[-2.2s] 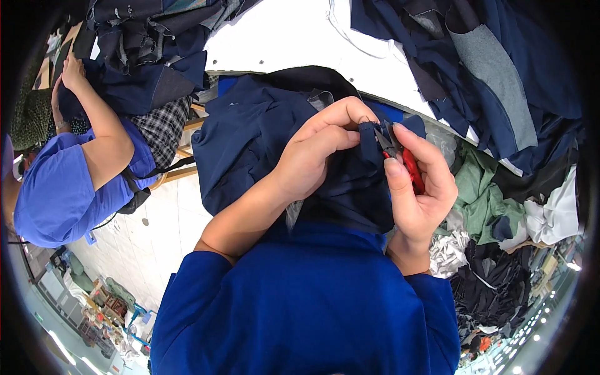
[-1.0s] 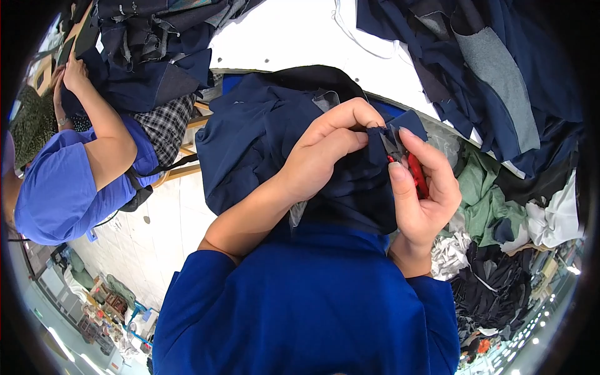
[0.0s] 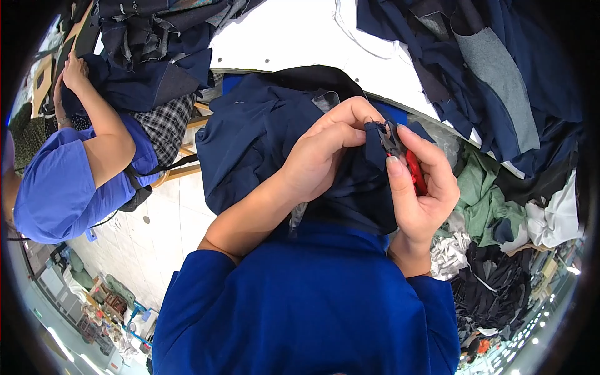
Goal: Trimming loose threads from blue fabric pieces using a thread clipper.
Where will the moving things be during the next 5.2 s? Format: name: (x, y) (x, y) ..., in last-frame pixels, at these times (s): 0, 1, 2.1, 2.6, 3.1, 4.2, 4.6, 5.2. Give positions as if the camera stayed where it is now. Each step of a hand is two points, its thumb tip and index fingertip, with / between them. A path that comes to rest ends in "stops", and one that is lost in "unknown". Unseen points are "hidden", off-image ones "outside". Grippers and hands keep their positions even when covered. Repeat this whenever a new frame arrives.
red thread clipper: (407, 159) (405, 154) (409, 160) (392, 152) (404, 155) (404, 158) (407, 156) (407, 153)
left hand: (359, 138)/(379, 134) (351, 134)/(370, 127) (353, 136)/(377, 140) (347, 134)/(372, 139) (349, 142)/(368, 150) (357, 137)/(375, 129) (362, 135)/(378, 127) (363, 132)/(377, 128)
right hand: (390, 159)/(404, 129) (389, 150)/(402, 123) (392, 159)/(405, 132) (380, 156)/(392, 127) (394, 148)/(409, 121) (385, 157)/(400, 128) (386, 154)/(402, 128) (387, 150)/(403, 123)

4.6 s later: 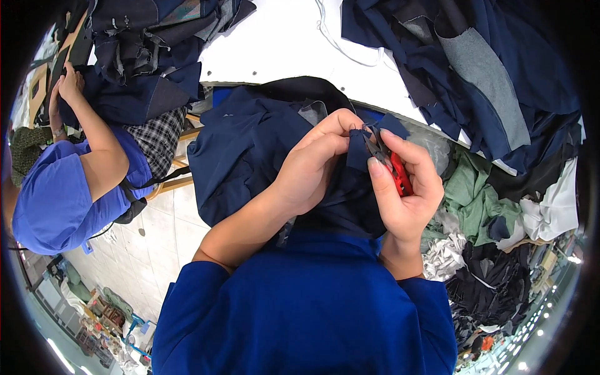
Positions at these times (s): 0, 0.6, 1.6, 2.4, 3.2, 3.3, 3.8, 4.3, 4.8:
red thread clipper: (391, 163) (391, 160) (393, 163) (395, 171) (447, 136) (442, 147) (404, 167) (401, 182) (419, 166)
navy blue fabric piece: (278, 152) (280, 153) (280, 154) (281, 154) (275, 153) (276, 153) (269, 154) (266, 154) (263, 152)
left hand: (346, 144)/(362, 136) (348, 141)/(361, 137) (347, 143)/(362, 137) (349, 155)/(367, 155) (348, 149)/(354, 164) (347, 144)/(354, 160) (352, 155)/(351, 142) (346, 163)/(355, 151) (352, 151)/(341, 104)
right hand: (371, 162)/(385, 135) (372, 157)/(387, 131) (375, 163)/(387, 134) (361, 166)/(370, 140) (430, 122)/(413, 121) (422, 132)/(405, 122) (375, 150)/(380, 143) (372, 156)/(380, 146) (399, 161)/(422, 136)

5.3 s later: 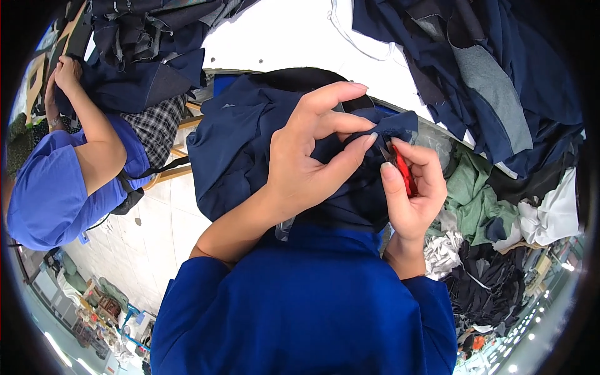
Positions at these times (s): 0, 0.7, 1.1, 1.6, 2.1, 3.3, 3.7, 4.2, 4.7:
red thread clipper: (399, 167) (400, 165) (433, 162) (478, 161) (465, 161) (422, 163) (493, 157) (398, 129) (307, 122)
navy blue fabric piece: (268, 146) (272, 147) (273, 149) (274, 151) (278, 151) (273, 154) (321, 153) (301, 146) (276, 176)
left hand: (365, 143)/(352, 86) (367, 143)/(360, 90) (367, 143)/(355, 87) (368, 151)/(361, 80) (368, 144)/(364, 82) (365, 146)/(337, 69) (311, 99)/(300, 55) (259, 192)/(273, 129) (221, 177)/(214, 101)
right hand: (381, 165)/(397, 145) (381, 160)/(398, 141) (404, 160)/(436, 128) (461, 145)/(455, 132) (456, 152)/(467, 130) (397, 154)/(421, 122) (490, 142)/(477, 136) (381, 131)/(383, 116) (300, 169)/(307, 105)

